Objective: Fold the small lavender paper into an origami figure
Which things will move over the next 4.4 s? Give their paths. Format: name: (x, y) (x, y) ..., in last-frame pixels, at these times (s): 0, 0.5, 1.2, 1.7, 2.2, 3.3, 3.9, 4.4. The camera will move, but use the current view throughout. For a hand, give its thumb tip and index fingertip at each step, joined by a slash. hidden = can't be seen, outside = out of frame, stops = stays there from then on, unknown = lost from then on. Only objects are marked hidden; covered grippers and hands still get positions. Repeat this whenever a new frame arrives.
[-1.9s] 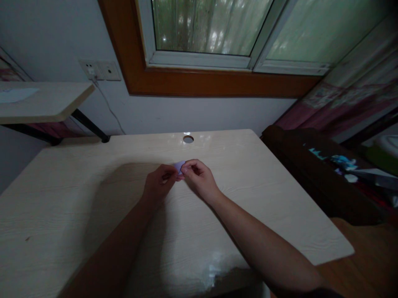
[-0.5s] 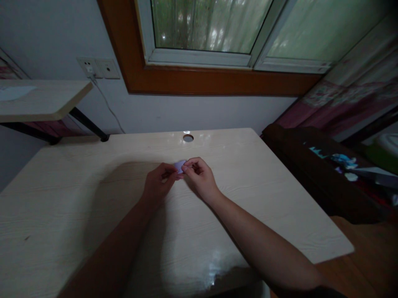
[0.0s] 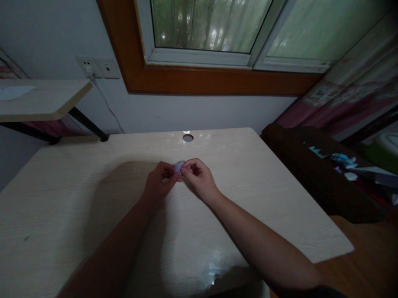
left hand: (179, 175)/(172, 172) (178, 174)/(171, 171) (175, 173)/(172, 171) (180, 174)/(172, 171) (179, 173)/(171, 171) (179, 173)/(169, 166) stops
right hand: (181, 170)/(184, 168) (182, 169)/(185, 166) (182, 170)/(189, 165) (182, 170)/(188, 165) (184, 168)/(190, 164) (181, 172)/(186, 163) (185, 171)/(190, 162) (182, 170)/(188, 160)

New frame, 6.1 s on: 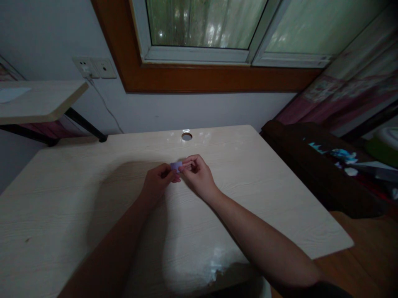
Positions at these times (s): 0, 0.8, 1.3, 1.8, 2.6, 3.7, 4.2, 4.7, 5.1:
right hand: (181, 168)/(185, 163) (187, 163)/(194, 159) (180, 170)/(185, 162) (183, 168)/(188, 162) (182, 168)/(188, 161) (181, 169)/(185, 163) (184, 168)/(188, 160) stops

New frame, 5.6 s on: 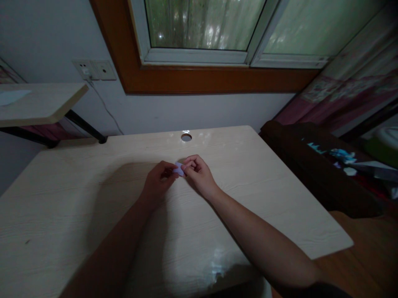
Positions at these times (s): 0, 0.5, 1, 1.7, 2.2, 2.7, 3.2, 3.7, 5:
left hand: (177, 175)/(176, 170) (175, 174)/(175, 170) (176, 174)/(174, 171) (177, 173)/(174, 171) (175, 170)/(175, 170) (175, 173)/(176, 173) (175, 174)/(177, 174) (173, 172)/(174, 172) (168, 169)/(169, 167)
right hand: (182, 167)/(185, 164) (181, 168)/(184, 167) (182, 168)/(184, 167) (184, 166)/(183, 166) (180, 171)/(178, 170) (180, 174)/(177, 173) (181, 173)/(184, 175) (183, 171)/(181, 170) (186, 169)/(185, 169)

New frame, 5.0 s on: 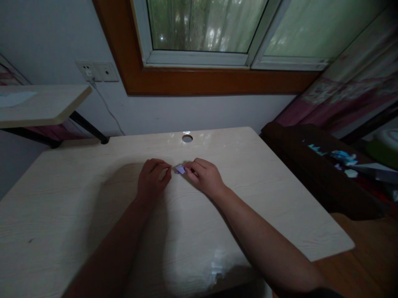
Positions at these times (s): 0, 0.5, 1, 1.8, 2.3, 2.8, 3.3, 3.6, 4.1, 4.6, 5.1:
left hand: (169, 170)/(171, 168) (176, 175)/(178, 174) (174, 172)/(175, 173) (173, 169)/(171, 161) (174, 172)/(170, 161) (175, 172)/(170, 161) (176, 173)/(173, 162) (172, 168)/(175, 163) (175, 176)/(178, 169) (172, 173)/(176, 168) (174, 171)/(176, 167)
right hand: (187, 170)/(186, 169) (182, 176)/(182, 175) (184, 173)/(183, 171) (184, 175)/(179, 171) (185, 173)/(178, 168) (181, 172)/(180, 162) (183, 170)/(183, 167) (184, 169)/(184, 167) (182, 172)/(187, 162) (184, 170)/(185, 166) (181, 171)/(180, 169)

